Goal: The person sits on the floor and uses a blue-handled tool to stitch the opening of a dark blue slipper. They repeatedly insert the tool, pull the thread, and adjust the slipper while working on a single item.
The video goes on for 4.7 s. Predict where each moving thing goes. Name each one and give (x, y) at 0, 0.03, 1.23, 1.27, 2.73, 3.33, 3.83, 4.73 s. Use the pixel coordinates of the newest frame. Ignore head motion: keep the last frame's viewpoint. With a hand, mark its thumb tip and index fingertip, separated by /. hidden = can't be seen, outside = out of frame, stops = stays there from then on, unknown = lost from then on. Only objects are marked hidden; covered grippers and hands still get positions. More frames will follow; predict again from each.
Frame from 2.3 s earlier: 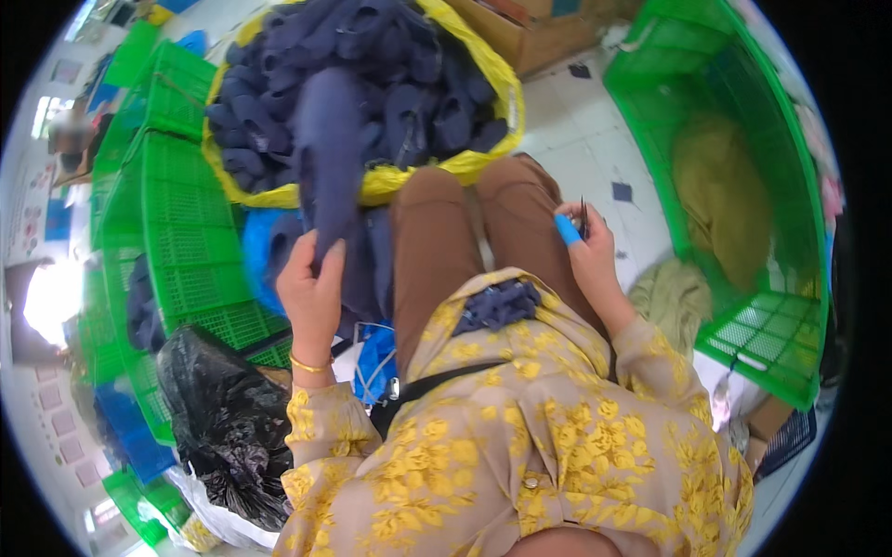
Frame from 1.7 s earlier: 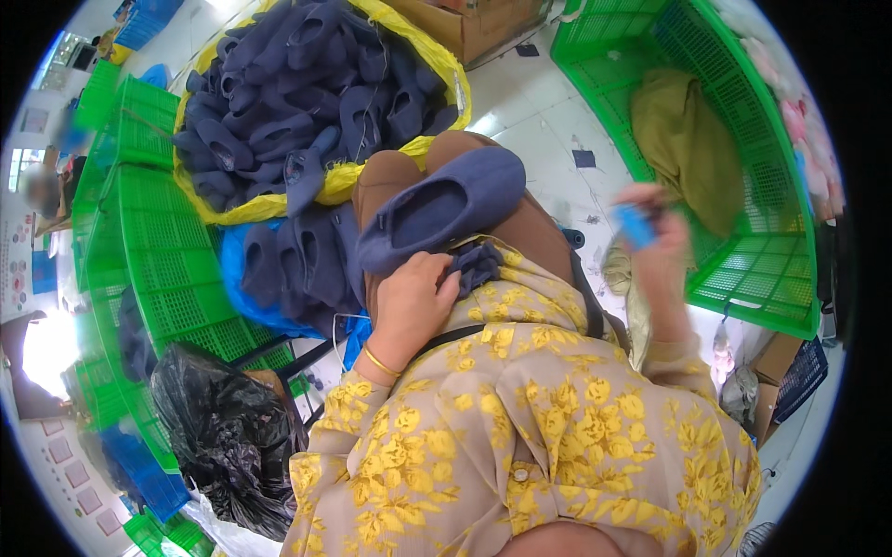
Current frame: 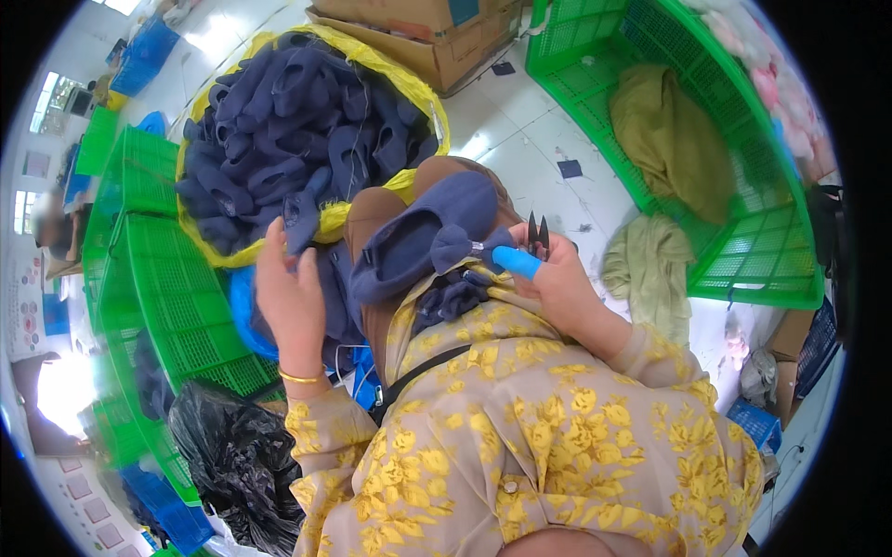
dark blue bow with silver center: (475, 248) (476, 248) (477, 247) (477, 246) (447, 244) (447, 239) (451, 241) (460, 269)
black thread snips: (538, 238) (538, 239) (536, 257) (536, 256) (525, 210) (470, 256) (473, 249) (509, 256)
left hand: (317, 244)/(301, 221) (318, 243)/(295, 218) (448, 338)/(444, 342) (439, 321)/(438, 321) (424, 259)/(420, 251) (433, 256)/(430, 255) (437, 265)/(432, 261) (451, 280)/(452, 265)
right hand: (500, 255)/(500, 243) (499, 255)/(499, 243) (501, 261)/(502, 240) (500, 261)/(501, 240) (515, 228)/(503, 237) (474, 285)/(474, 252) (478, 267)/(482, 251) (479, 279)/(483, 271)

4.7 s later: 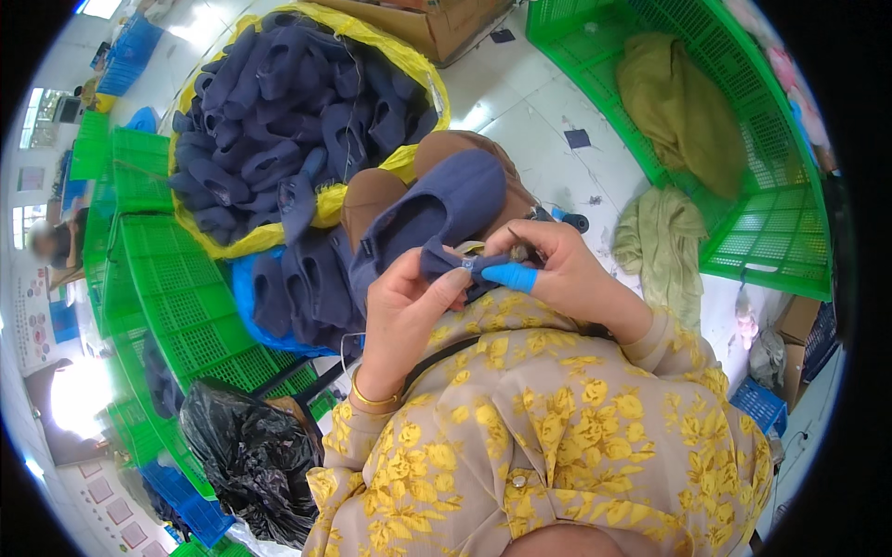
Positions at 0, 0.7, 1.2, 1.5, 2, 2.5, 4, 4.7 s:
dark blue bow with silver center: (467, 263) (462, 280) (461, 297) (463, 305) (466, 312) (478, 329) (485, 324) (467, 302)
black thread snips: (521, 248) (571, 193) (534, 286) (532, 298) (527, 314) (536, 318) (528, 320) (510, 311)
sewing needle with dark thread: hidden hidden (478, 289) (480, 298) (480, 306) (490, 326) hidden hidden
left hand: (458, 275)/(458, 257) (459, 290)/(452, 270) (452, 304)/(454, 290) (452, 311)/(454, 300) (455, 317)/(457, 309) (471, 329)/(478, 318) (480, 328)/(480, 317) (474, 303)/(474, 293)
right hand: (489, 275)/(493, 265) (544, 207)/(539, 193) (541, 289)/(492, 277) (535, 300)/(495, 285) (536, 310)/(500, 300) (548, 319)/(501, 317) (535, 321)/(500, 312) (513, 302)/(492, 287)

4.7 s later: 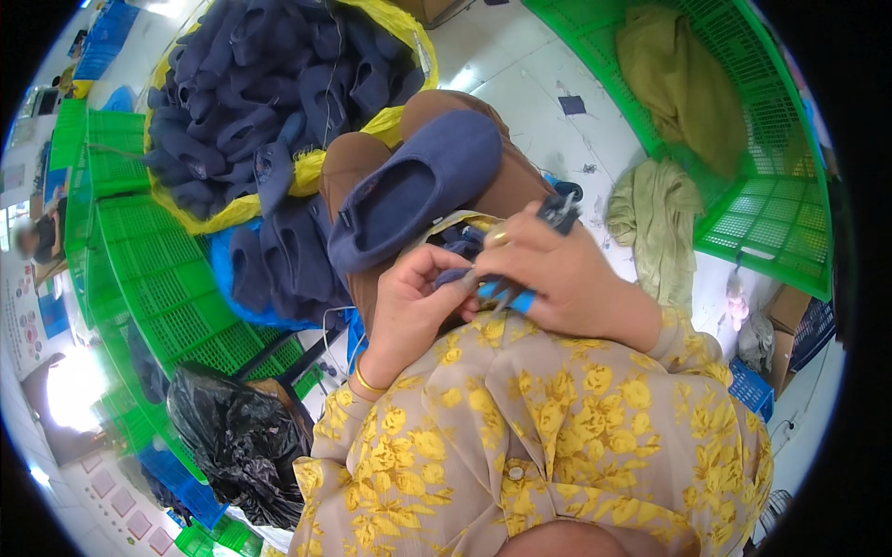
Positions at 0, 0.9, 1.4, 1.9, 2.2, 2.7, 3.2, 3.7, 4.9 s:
dark blue bow with silver center: (461, 277) (461, 280) (440, 256) (469, 225) (470, 222) (457, 167) (453, 172) (452, 187) (445, 191)
black thread snips: (510, 290) (517, 300) hidden (655, 202) (511, 243) (510, 160) (501, 168) (511, 189) (502, 208)
sewing needle with dark thread: hidden hidden hidden hidden (479, 210) hidden hidden hidden (457, 188)
left hand: (469, 278)/(469, 267) (474, 277)/(472, 272) (431, 251)/(435, 250) (462, 217)/(468, 223) (461, 208)/(468, 215) (435, 181)/(447, 183) (442, 174)/(442, 184) (441, 178)/(432, 197) (434, 196)/(439, 187)

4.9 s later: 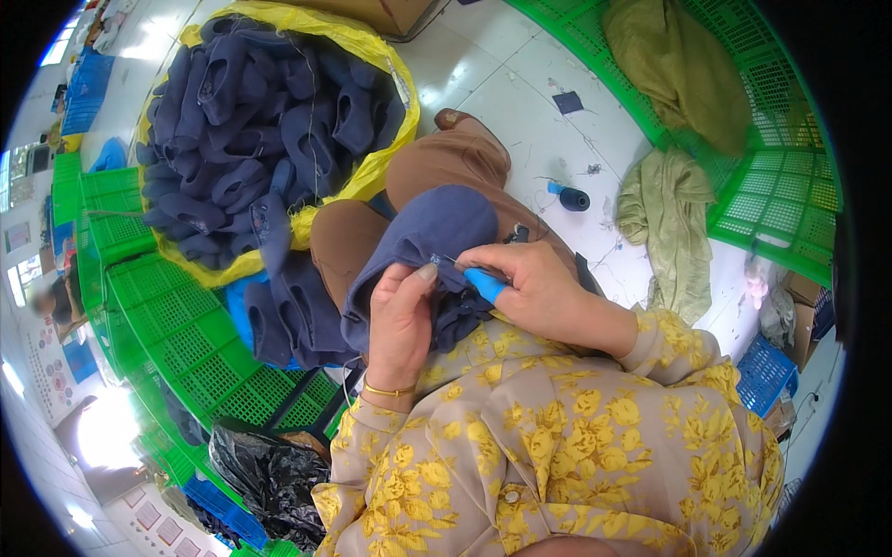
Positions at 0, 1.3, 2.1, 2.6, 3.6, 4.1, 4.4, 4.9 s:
dark blue slipper: (417, 251) (414, 249) (412, 280) (425, 269) (422, 269) (416, 277) (414, 276) (400, 274)
dark blue bow with silver center: (436, 262) (442, 263) (439, 287) (462, 284) (465, 284) (463, 294) (466, 284) (459, 273)
black thread snips: (496, 274) (480, 261) hidden hidden (488, 306) (477, 296) (497, 272) (496, 247)
left hand: (425, 269)/(429, 258) (434, 274)/(444, 262) (434, 287)/(441, 286) (454, 291)/(461, 265) (456, 290)/(458, 272) (470, 294)/(460, 291) (457, 285)/(457, 284) (454, 269)/(467, 275)
right hand: (491, 286)/(464, 267) (466, 271)/(458, 241) (726, 48)/(707, 39) unknown

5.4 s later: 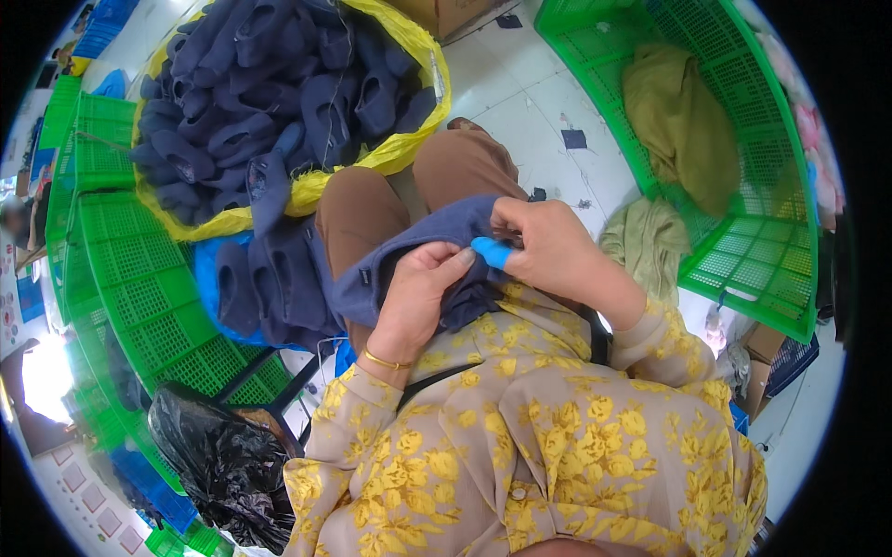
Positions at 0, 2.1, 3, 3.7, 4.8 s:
dark blue slipper: (415, 246) (372, 241) (388, 245) stops
dark blue bow with silver center: (472, 255) hidden (406, 326) stops
black thread snips: hidden hidden (449, 304) (437, 310) (420, 322)
left hand: (469, 250)/(476, 253) (392, 316)/(393, 297) (401, 335)/(390, 324) (399, 335)/(389, 324) (402, 332)/(397, 320)

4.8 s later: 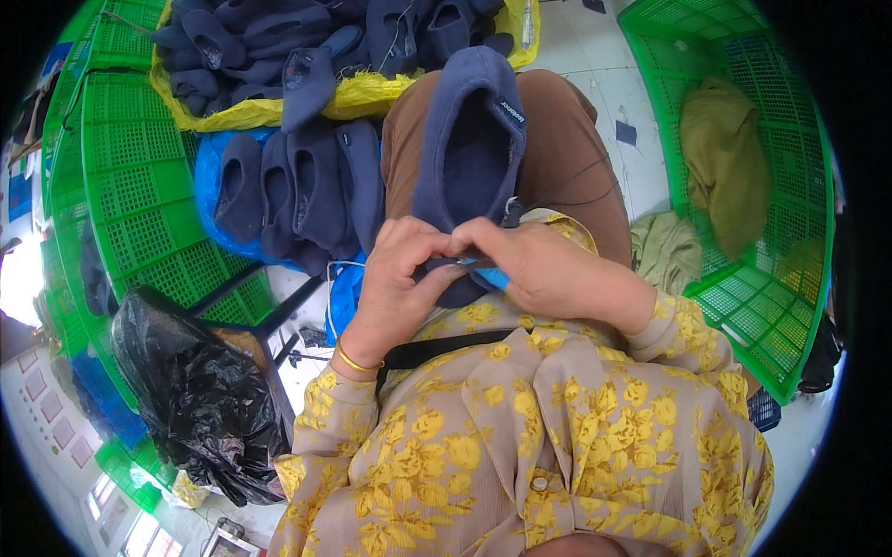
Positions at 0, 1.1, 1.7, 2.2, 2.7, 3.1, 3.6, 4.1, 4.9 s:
dark blue slipper: (468, 164) (462, 168) (463, 167) (457, 167) (455, 166) (450, 154) (462, 168) stops
black thread snips: (481, 265) (523, 262) (485, 252) (496, 252) (471, 264) (489, 267) (513, 271) (503, 272) (487, 278)
right hand: (485, 270)/(466, 246) (507, 267)/(493, 253) (500, 262)/(490, 254) (499, 255)/(475, 242) (477, 255)/(445, 240) (455, 217)/(439, 212) (509, 279)/(490, 266) (498, 279)/(485, 266) (505, 285)/(491, 267)

